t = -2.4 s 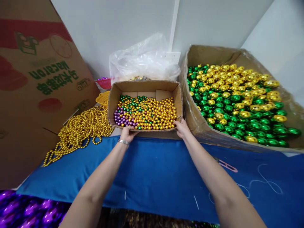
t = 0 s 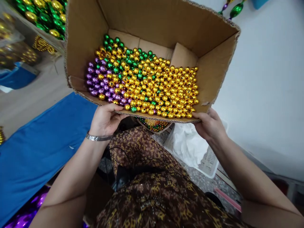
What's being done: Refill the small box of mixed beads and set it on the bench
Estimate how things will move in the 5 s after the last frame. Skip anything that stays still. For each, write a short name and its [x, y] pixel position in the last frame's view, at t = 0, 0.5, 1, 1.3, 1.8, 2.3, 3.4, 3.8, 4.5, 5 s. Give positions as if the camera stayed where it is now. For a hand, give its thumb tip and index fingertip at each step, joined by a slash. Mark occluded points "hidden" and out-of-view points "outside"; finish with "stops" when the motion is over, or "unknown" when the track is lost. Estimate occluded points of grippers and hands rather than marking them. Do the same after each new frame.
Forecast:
small cardboard box of mostly gold beads: [145, 67] [173, 102] [195, 119] [209, 115] [203, 97] [187, 90] [178, 93] [172, 96] [166, 102] [172, 98]
left hand: [123, 109]/[120, 101] [137, 140]/[134, 133] [157, 140]/[155, 133] [175, 125]/[174, 118] [179, 99]/[178, 95] [170, 92]/[169, 90] [161, 86]/[159, 86] [159, 87]/[157, 87] unknown
right hand: [191, 114]/[194, 103] [217, 147]/[219, 134] [233, 163]/[232, 149] [236, 154]/[238, 144] [210, 119]/[214, 118] [195, 106]/[196, 105] [186, 106]/[186, 105] [181, 108]/[180, 107] [174, 114]/[174, 113] [179, 107]/[178, 108]

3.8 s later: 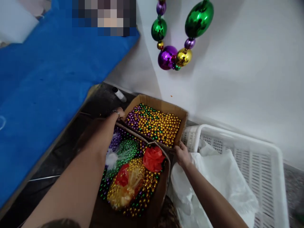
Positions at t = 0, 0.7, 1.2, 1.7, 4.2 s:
worn cardboard box of purple, green and gold beads: [129, 174] [129, 174] [129, 174] [123, 166] [114, 192]
clear bags of purple and green beads: [116, 154] [116, 154] [116, 154] [116, 154] [95, 165]
yellowish bag of gold beads: [126, 184] [126, 184] [126, 184] [126, 184] [122, 197]
right hand: [174, 146]/[173, 140] [167, 142]/[168, 136] [171, 140]/[171, 136] [171, 168]/[170, 157] [104, 220]/[105, 188]

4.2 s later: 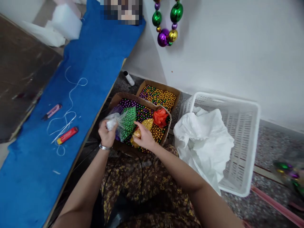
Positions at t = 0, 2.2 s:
clear bags of purple and green beads: [121, 122] [151, 93]
yellowish bag of gold beads: [142, 133] [157, 105]
left hand: [117, 122]/[111, 121] [144, 146]/[146, 140]
right hand: [134, 137]/[133, 124] [152, 96]/[152, 93]

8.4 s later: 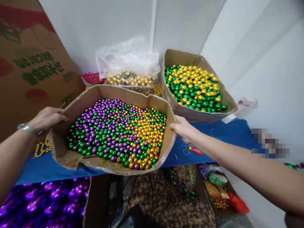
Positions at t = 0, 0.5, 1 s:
worn cardboard box of purple, green and gold beads: [114, 132] [119, 110] [127, 100]
left hand: [66, 119]/[68, 118] [72, 116]/[70, 115] [92, 107]/[91, 108]

